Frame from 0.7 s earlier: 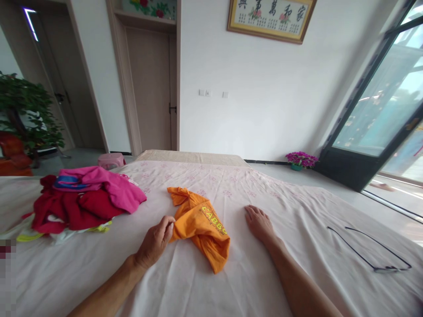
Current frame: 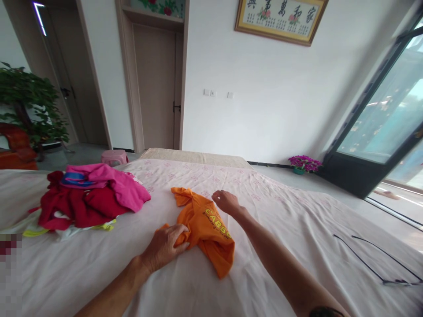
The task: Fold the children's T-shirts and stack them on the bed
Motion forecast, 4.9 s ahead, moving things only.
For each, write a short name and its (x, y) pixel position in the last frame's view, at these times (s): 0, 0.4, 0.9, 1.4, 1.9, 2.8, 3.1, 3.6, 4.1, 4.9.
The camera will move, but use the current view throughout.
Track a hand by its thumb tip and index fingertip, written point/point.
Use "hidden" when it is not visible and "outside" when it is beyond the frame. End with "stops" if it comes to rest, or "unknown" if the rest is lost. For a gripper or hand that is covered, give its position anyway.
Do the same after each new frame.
orange children's T-shirt: (204, 225) (205, 224) (210, 220) (217, 221) (201, 187) (206, 204) (205, 213) (206, 214) (202, 218) (204, 218)
left hand: (186, 243)/(188, 234) (184, 241)/(185, 231) (173, 224)/(175, 220) (172, 218)/(175, 206) unknown
right hand: (215, 196)/(215, 197) (200, 189)/(200, 190) (254, 197)/(257, 189) (275, 202)/(271, 188) (260, 166)/(263, 154) (261, 215)/(268, 206) (272, 223)/(277, 216) (282, 240)/(274, 224) (282, 238)/(274, 228) (239, 205)/(235, 206)

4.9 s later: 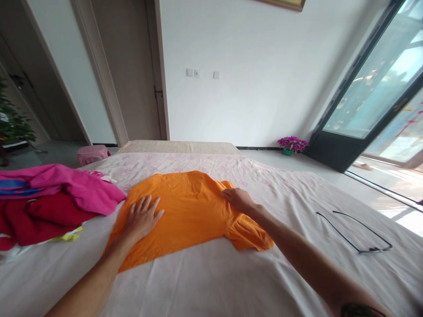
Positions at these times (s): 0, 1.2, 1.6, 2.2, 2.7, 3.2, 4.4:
orange children's T-shirt: (187, 211) (179, 216) (179, 215) (186, 211) (187, 208) (183, 208) (185, 227)
left hand: (160, 211)/(157, 198) (159, 209)/(157, 198) (159, 210)/(157, 198) (158, 209)/(157, 198) (158, 210)/(159, 201) (149, 242)/(155, 226) (146, 214)/(147, 212)
right hand: (223, 195)/(220, 196) (204, 187)/(210, 181) (199, 194)/(198, 194) (232, 177)/(231, 175) (243, 208)/(247, 210) (257, 228)/(258, 211) (249, 208)/(252, 203)

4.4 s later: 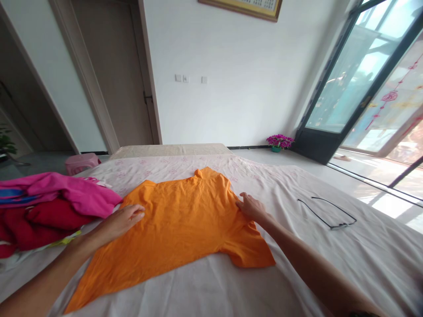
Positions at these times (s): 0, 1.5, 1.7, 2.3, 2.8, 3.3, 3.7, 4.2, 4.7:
orange children's T-shirt: (181, 222) (185, 217) (186, 217) (188, 215) (188, 215) (186, 219) (186, 220) (180, 221) (181, 219)
left hand: (144, 212)/(145, 211) (144, 187)/(148, 184) (154, 189)/(155, 185) (157, 195)/(158, 186) (157, 202)/(157, 195) (163, 223)/(165, 208) (157, 227)/(160, 213) (130, 266)/(140, 248) (98, 267)/(109, 260)
right hand: (239, 200)/(241, 196) (227, 178)/(228, 179) (225, 178)/(228, 178) (227, 180)/(227, 177) (258, 206)/(254, 199) (256, 216)/(257, 209) (264, 246)/(255, 225) (282, 266)/(255, 251) (259, 228)/(254, 230)

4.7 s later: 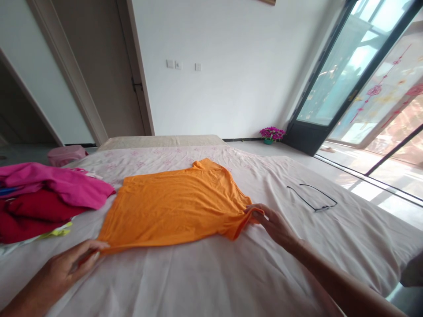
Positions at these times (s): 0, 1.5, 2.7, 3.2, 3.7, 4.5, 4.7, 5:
orange children's T-shirt: (177, 206) (178, 199) (174, 199) (174, 199) (178, 197) stops
left hand: (95, 255)/(105, 247) (108, 222)/(112, 212) (105, 213)/(108, 205) (127, 221)/(130, 209) (166, 214)/(173, 208) (213, 201)/(209, 189) (213, 202)/(209, 189) (203, 206)/(202, 191)
right hand: (253, 211)/(248, 214) (243, 192)/(242, 192) (221, 189)/(221, 179) (222, 188)/(224, 180) (233, 182)/(232, 178) (235, 179)/(234, 181) (221, 185)/(220, 177) (223, 188)/(225, 179)

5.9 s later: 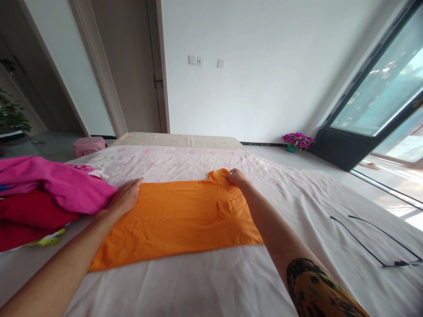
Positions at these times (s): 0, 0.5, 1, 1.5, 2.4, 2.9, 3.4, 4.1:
orange children's T-shirt: (182, 216) (184, 219) (186, 236) (187, 233) (186, 235) (181, 230) stops
left hand: (138, 189)/(143, 179) (135, 190)/(136, 187) (111, 223)/(119, 217) (103, 234)/(112, 231) (226, 236)/(233, 229) (219, 222)/(229, 227) (231, 218)/(231, 206) (222, 216)/(228, 214)
right hand: (228, 178)/(229, 176) (244, 184)/(244, 181) (261, 213)/(257, 209) (269, 233)/(263, 229) (269, 236)/(259, 228) (280, 231)/(268, 229) (248, 207)/(245, 194) (262, 204)/(256, 192)

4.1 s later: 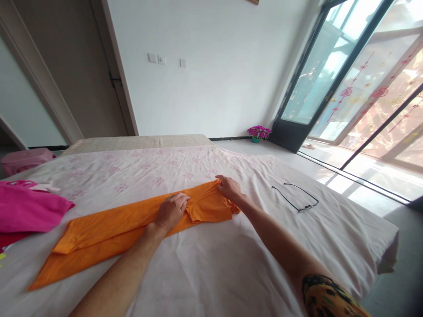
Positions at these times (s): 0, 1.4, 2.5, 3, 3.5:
orange children's T-shirt: (147, 222) (145, 223) (148, 222) (157, 216) (157, 216)
left hand: (186, 201)/(192, 199) (188, 212)/(195, 212) (189, 204)/(193, 204) (122, 226)/(117, 210) (99, 241)/(93, 221)
right hand: (220, 186)/(217, 177) (226, 206)/(214, 198) (215, 190)/(209, 183) (202, 202)/(204, 189) (193, 200)/(193, 189)

